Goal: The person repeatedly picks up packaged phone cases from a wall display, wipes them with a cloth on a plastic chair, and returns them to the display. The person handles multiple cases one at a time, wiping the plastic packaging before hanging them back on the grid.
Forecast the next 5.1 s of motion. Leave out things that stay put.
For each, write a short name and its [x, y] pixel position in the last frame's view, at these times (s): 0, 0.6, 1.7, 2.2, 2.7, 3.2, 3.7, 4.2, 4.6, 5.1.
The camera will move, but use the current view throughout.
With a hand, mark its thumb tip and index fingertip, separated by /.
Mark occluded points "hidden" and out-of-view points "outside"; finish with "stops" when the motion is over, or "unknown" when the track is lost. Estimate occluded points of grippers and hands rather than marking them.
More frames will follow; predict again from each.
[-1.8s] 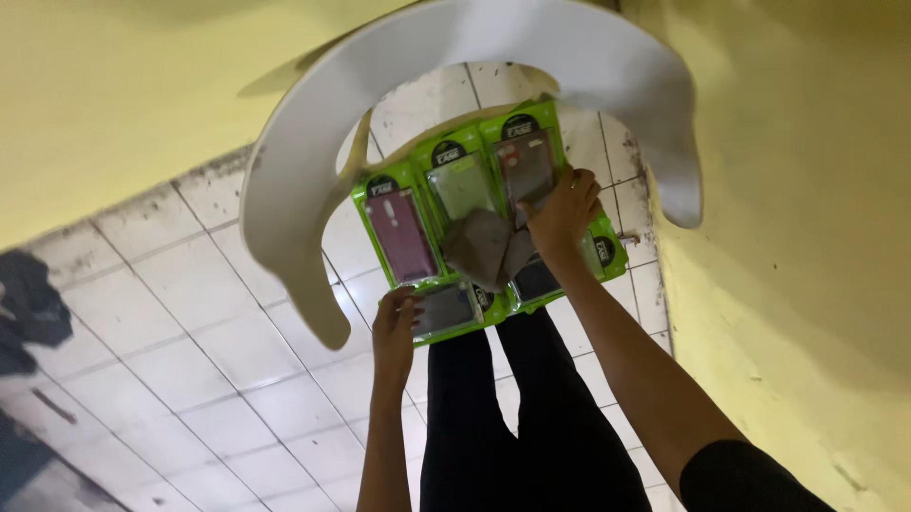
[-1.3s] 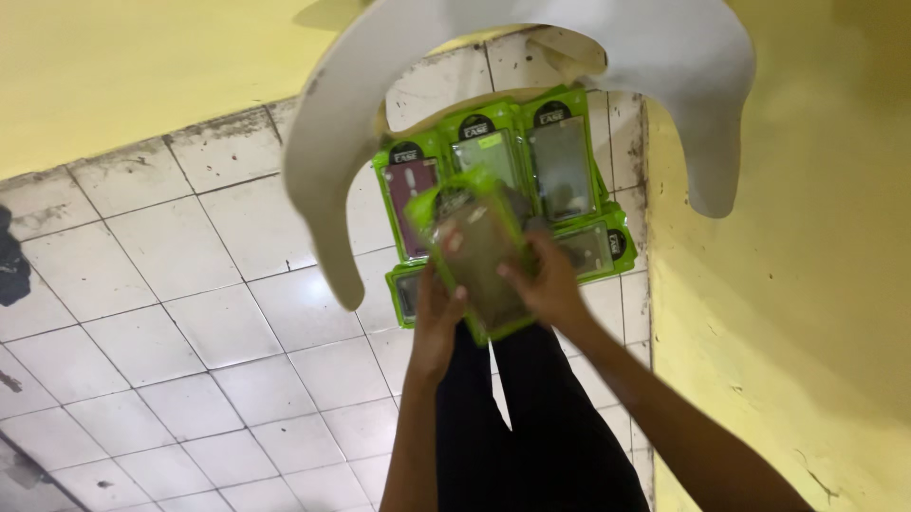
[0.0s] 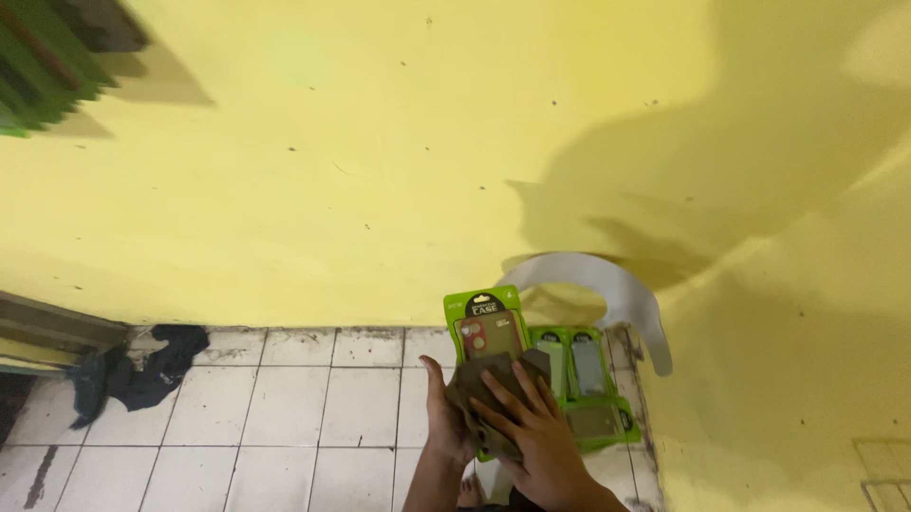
gray-brown wiping cloth: [494, 397] [493, 313] [540, 296] [572, 399] [589, 420] [553, 401] [571, 384] stops
red-trimmed smoky phone case in green package: [491, 363] [521, 400] [513, 394] [515, 359] [536, 408] [541, 448] [515, 445] [260, 499] outside outside
left hand: [427, 360]/[489, 347] [485, 366]/[504, 346] [492, 362]/[517, 334] [512, 358]/[473, 325] [536, 429]/[526, 415] [531, 463]/[527, 458] [497, 457]/[495, 443] outside/[212, 491] outside outside
right hand: [496, 450]/[473, 404] [503, 358]/[484, 315] [512, 328]/[515, 325] [544, 417]/[554, 379] [603, 410]/[601, 426] [565, 409]/[573, 401] [559, 410]/[546, 426] [278, 445]/[282, 455] outside outside

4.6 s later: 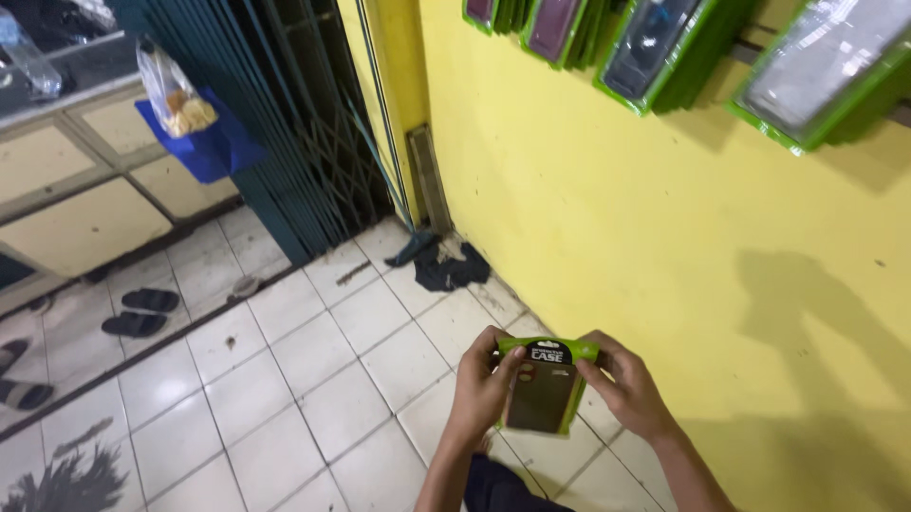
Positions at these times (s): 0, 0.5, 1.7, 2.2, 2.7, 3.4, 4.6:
red-trimmed smoky phone case in green package: [541, 387] [538, 244] hidden hidden hidden hidden hidden
left hand: [519, 344]/[516, 351] [519, 219]/[515, 205] unknown
right hand: [574, 359]/[567, 352] [566, 213]/[568, 220] unknown

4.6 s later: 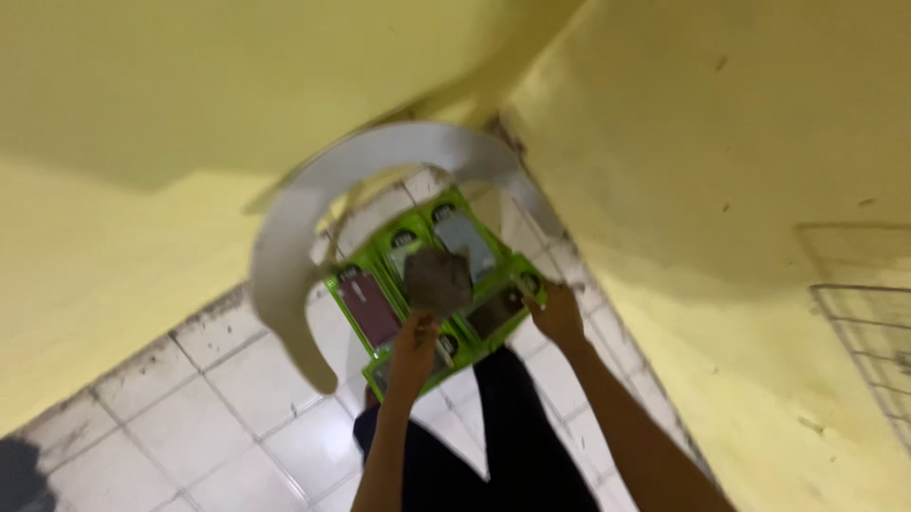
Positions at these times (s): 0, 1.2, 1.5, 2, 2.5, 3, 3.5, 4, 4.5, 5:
gray-brown wiping cloth: [437, 280] [437, 280] [439, 269] [444, 268] [510, 445] outside [464, 484] outside outside outside
black phone case in green package: [497, 309] [551, 320] [468, 381] [444, 430] [391, 432] outside outside outside outside outside
left hand: [436, 324]/[433, 312] [499, 347]/[470, 311] [455, 384]/[445, 371] [413, 443]/[419, 421] [366, 451]/[382, 417] outside/[377, 501] outside outside outside outside
right hand: [521, 295]/[539, 272] [551, 307]/[548, 303] [439, 296]/[445, 277] [456, 301]/[456, 289] outside/[577, 510] outside outside outside outside outside

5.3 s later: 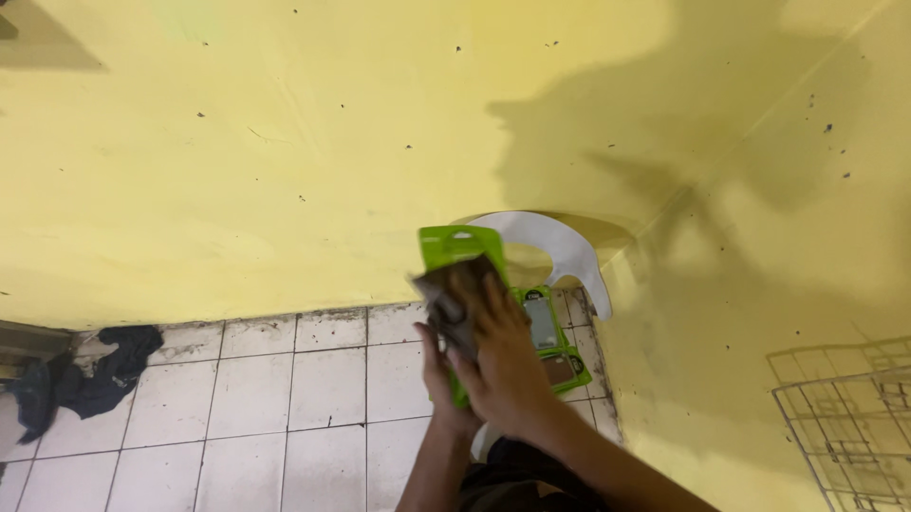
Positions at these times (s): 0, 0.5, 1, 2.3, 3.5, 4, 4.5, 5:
gray-brown wiping cloth: [458, 299] [534, 300] [542, 329] [525, 317] stops
black phone case in green package: [467, 306] [468, 308] [475, 367] [356, 454] outside hidden hidden hidden
left hand: [418, 331]/[467, 289] [481, 329]/[457, 312] [474, 379]/[439, 365] [338, 462]/[341, 451] outside unknown
right hand: [449, 346]/[442, 300] [514, 341]/[518, 328] [543, 348]/[553, 342] [358, 426]/[357, 421] unknown

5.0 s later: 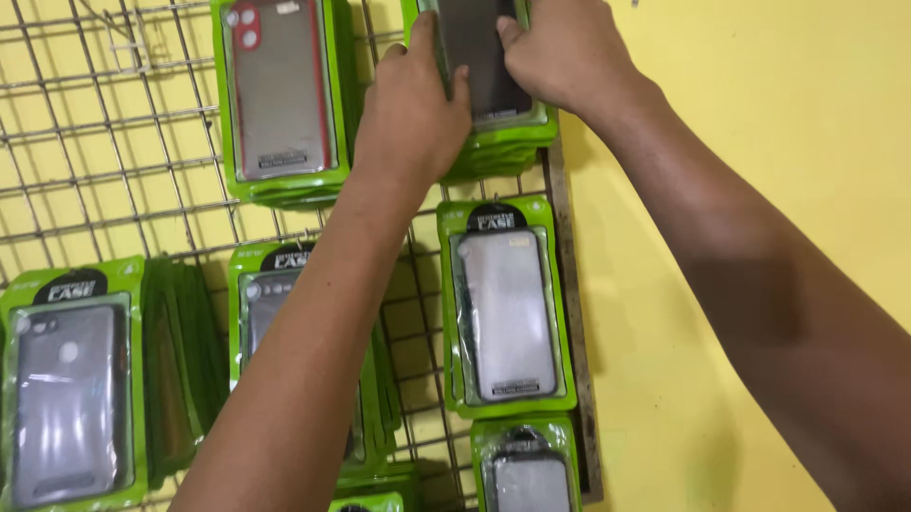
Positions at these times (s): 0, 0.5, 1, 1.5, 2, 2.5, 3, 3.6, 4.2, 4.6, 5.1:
black phone case in green package: [480, 43] [515, 112] hidden hidden hidden hidden hidden hidden hidden hidden hidden
left hand: [460, 74]/[423, 10] [501, 201]/[446, 149] outside outside outside outside outside outside outside outside outside
right hand: [502, 25]/[517, 3] [570, 156]/[574, 109] outside outside outside outside outside outside outside outside outside

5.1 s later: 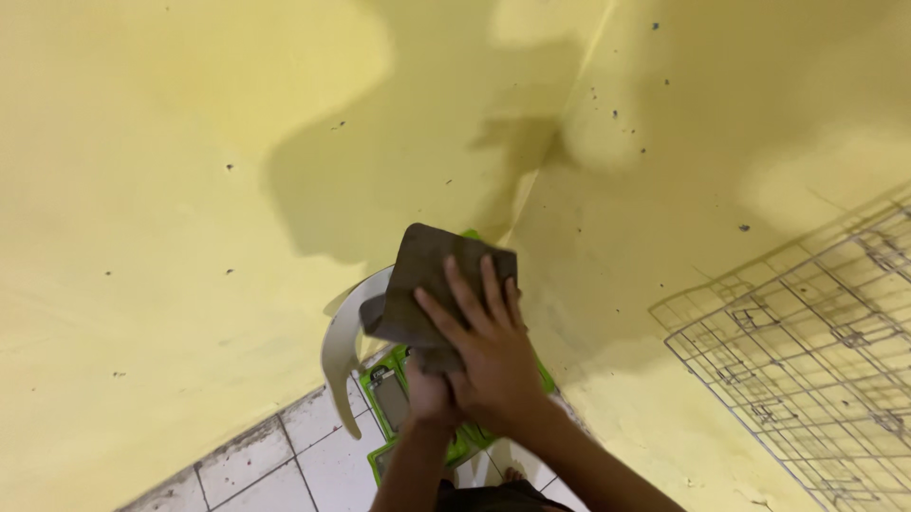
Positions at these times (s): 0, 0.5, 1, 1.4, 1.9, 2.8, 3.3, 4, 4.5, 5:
gray-brown wiping cloth: [438, 292] [476, 353] [493, 270] [489, 336] [430, 338] [396, 436] hidden hidden hidden hidden
maroon phone case in green package: [477, 320] [420, 295] [486, 360] [437, 388] [446, 406] outside outside hidden hidden hidden
left hand: [420, 325]/[445, 292] [378, 274]/[422, 250] [445, 318]/[465, 310] [401, 369]/[402, 365] [423, 408]/[419, 404] outside outside unknown
right hand: [439, 353]/[421, 288] [488, 417]/[481, 353] [529, 303]/[521, 271] [501, 337]/[500, 332] [460, 356]/[455, 342] outside outside unknown

